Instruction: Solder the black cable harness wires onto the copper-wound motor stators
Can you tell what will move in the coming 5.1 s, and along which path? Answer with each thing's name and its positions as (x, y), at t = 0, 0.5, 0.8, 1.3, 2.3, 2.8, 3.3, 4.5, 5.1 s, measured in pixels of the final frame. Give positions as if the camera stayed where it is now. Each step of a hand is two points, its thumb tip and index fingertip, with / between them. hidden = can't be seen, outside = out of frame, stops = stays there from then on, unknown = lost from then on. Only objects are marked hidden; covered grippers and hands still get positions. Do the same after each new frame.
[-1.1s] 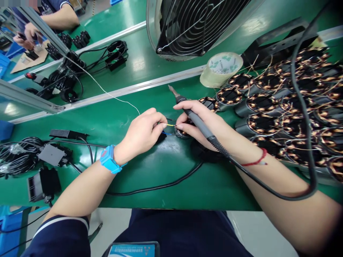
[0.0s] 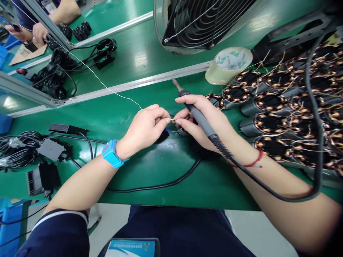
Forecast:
grey soldering iron: (199, 117) (197, 117) (199, 115) (201, 119) (193, 117) (233, 100) (213, 118) (203, 119) (204, 119)
copper-wound motor stator: (182, 126) (183, 126) (183, 125) (184, 125) (183, 122) (159, 92) stops
black cable harness with round cap: (161, 136) (161, 136) (161, 138) (161, 138) (164, 142) (144, 102) stops
copper-wound motor stator: (214, 102) (214, 102) (214, 102) (214, 102) (214, 102) (210, 103) (192, 119) stops
thin silver solder wire: (107, 89) (110, 87) (112, 82) (118, 80) (118, 80) (77, 76) (106, 84) stops
left hand: (166, 119)/(168, 123) (167, 120)/(168, 125) (169, 121)/(170, 121) (173, 119)/(171, 126) (177, 122)/(172, 129) (138, 79)/(137, 87) (172, 109)/(165, 115) (183, 124)/(184, 129) (182, 119)/(182, 128)
right hand: (178, 121)/(175, 103) (179, 120)/(176, 101) (181, 120)/(179, 99) (185, 125)/(181, 108) (184, 117)/(175, 103) (220, 105)/(213, 89) (203, 122)/(192, 106) (193, 122)/(189, 102) (189, 124)/(189, 101)

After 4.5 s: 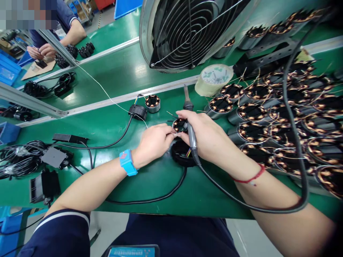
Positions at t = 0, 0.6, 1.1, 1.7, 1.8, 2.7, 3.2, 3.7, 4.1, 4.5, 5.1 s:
grey soldering iron: (191, 128) (192, 128) (191, 129) (191, 128) (191, 128) (190, 131) (229, 117) (204, 137) (214, 132) (212, 131) (208, 131)
black cable harness with round cap: (185, 153) (185, 153) (185, 153) (185, 153) (185, 153) (185, 153) (192, 159) (186, 156) (181, 152) (184, 158) (180, 148)
left hand: (174, 133)/(176, 138) (172, 129)/(172, 137) (167, 118)/(163, 125) (168, 114)/(160, 122) (168, 116)/(162, 124) (171, 114)/(171, 120) (196, 153)/(193, 154) (180, 146)/(178, 146) (176, 141)/(170, 144) (183, 146)/(175, 149) (171, 129)/(166, 131)
right hand: (182, 131)/(178, 113) (180, 133)/(178, 112) (179, 133)/(177, 114) (179, 134)/(177, 113) (179, 134)/(177, 113) (184, 133)/(175, 116) (209, 120)/(209, 96) (185, 138)/(181, 121) (187, 135)/(188, 112) (184, 137)/(187, 115) (181, 135)/(185, 115)

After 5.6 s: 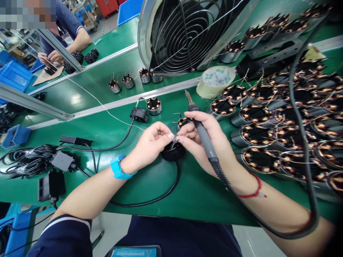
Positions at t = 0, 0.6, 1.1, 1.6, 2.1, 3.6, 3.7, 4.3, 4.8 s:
grey soldering iron: (203, 133) (202, 133) (210, 127) (197, 126) (213, 133) (210, 139) (209, 137) (189, 127) (186, 127)
copper-wound motor stator: (184, 124) (184, 124) (184, 124) (177, 128) stops
black cable harness with round cap: (173, 150) (166, 148) (165, 146) (156, 140) (157, 137) stops
thin silver solder wire: (105, 109) (110, 100) (110, 99) (114, 92) (117, 94) (118, 97) (118, 97) (117, 97) (113, 99)
left hand: (179, 134)/(168, 137) (176, 137)/(171, 141) (173, 133)/(170, 137) (163, 127)/(162, 131) (161, 127)/(161, 131) (161, 126)/(162, 130) stops
right hand: (177, 137)/(184, 116) (177, 134)/(186, 117) (182, 130)/(191, 109) (183, 124)/(180, 108) (204, 128)/(201, 124) (198, 133)/(193, 131) (200, 133)/(194, 127) (174, 129)/(172, 113) (173, 128)/(169, 112)

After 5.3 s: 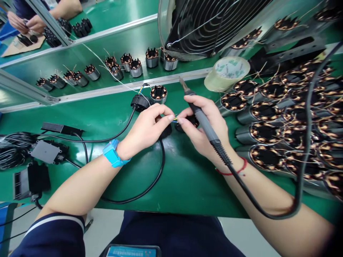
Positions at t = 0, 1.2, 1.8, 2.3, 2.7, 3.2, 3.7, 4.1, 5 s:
grey soldering iron: (203, 120) (248, 148) (235, 164) (238, 162) (241, 145) (205, 125) (204, 123) (207, 124) (222, 134)
thin silver solder wire: (115, 78) (120, 77) (125, 82) (125, 81) (121, 78) (119, 78) (117, 76) (121, 68) (120, 81)
left hand: (174, 117)/(173, 122) (171, 123)/(172, 128) (170, 123)/(172, 127) (171, 122)/(172, 127) (171, 121)/(172, 125) (173, 121)/(173, 125) (175, 123)/(174, 126) (173, 125)/(177, 127) (171, 123)/(173, 127)
right hand: (179, 119)/(184, 98) (222, 143)/(229, 122) (210, 154)/(211, 144) (214, 153)/(217, 139) (208, 130)/(204, 106) (187, 127)/(188, 109) (184, 126)/(188, 105) (186, 125)/(189, 104) (201, 129)/(199, 106)

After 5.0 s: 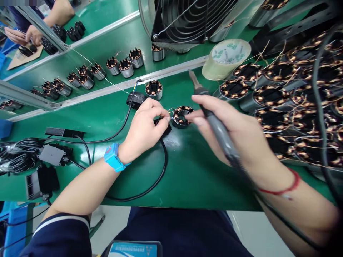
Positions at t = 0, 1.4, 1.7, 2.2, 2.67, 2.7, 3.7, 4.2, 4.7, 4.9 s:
grey soldering iron: (215, 124) (243, 163) (234, 152) (202, 123) (197, 121) (197, 120) (192, 119) (208, 114) (206, 120) (206, 119)
copper-wound motor stator: (182, 116) (185, 118) (185, 118) (184, 117) (181, 117) (181, 116) (181, 119) (182, 122) (191, 131) (191, 133)
black cable harness with round cap: (163, 128) (164, 126) (164, 125) (165, 124) (163, 129) (163, 129) (164, 127) (162, 128) (164, 140) (163, 136)
thin silver solder wire: (109, 81) (112, 87) (112, 86) (109, 84) (105, 72) stops
left hand: (166, 118)/(169, 122) (170, 116)/(171, 124) (173, 116)/(171, 123) (170, 117)/(172, 122) (161, 110)/(164, 100) (163, 113)/(165, 105) (163, 118)/(164, 122) (165, 115)/(165, 114) (170, 126)/(167, 132) (172, 120)/(168, 127)
right hand: (194, 121)/(190, 98) (214, 151)/(217, 137) (204, 143)/(212, 123) (188, 121)/(178, 107) (186, 123)/(178, 109) (187, 122)/(178, 109) (175, 126)/(175, 102) (186, 114)/(186, 97) (178, 120)/(179, 104) (180, 122)/(178, 107)

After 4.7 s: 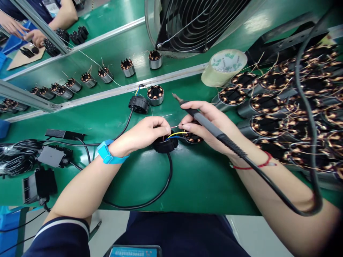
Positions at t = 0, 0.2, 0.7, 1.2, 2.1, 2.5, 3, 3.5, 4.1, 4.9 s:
grey soldering iron: (208, 125) (207, 125) (205, 124) (209, 119) (203, 123) (199, 127) (201, 125) (199, 126) (197, 126) (200, 130)
copper-wound motor stator: (193, 135) (193, 137) (193, 138) (190, 129) (184, 134) (185, 129) stops
black cable harness with round cap: (166, 143) (165, 140) (165, 138) (163, 134) (166, 136) (166, 138) (163, 137) (160, 137) (163, 138) (163, 141)
left hand: (172, 130)/(169, 135) (174, 125)/(170, 131) (174, 124)/(169, 130) (165, 119)/(166, 119) (172, 123)/(169, 129) (173, 128)/(169, 134) (169, 126)/(167, 131) (167, 126)/(165, 131) (171, 130)/(169, 136) (176, 126)/(168, 136)
right hand: (180, 125)/(181, 109) (182, 127)/(180, 111) (180, 126)/(178, 105) (190, 120)/(191, 105) (181, 129)/(182, 106) (181, 132)/(177, 112) (179, 127)/(182, 107) (181, 129)/(183, 109) (182, 127)/(181, 109) (184, 131)/(182, 116)

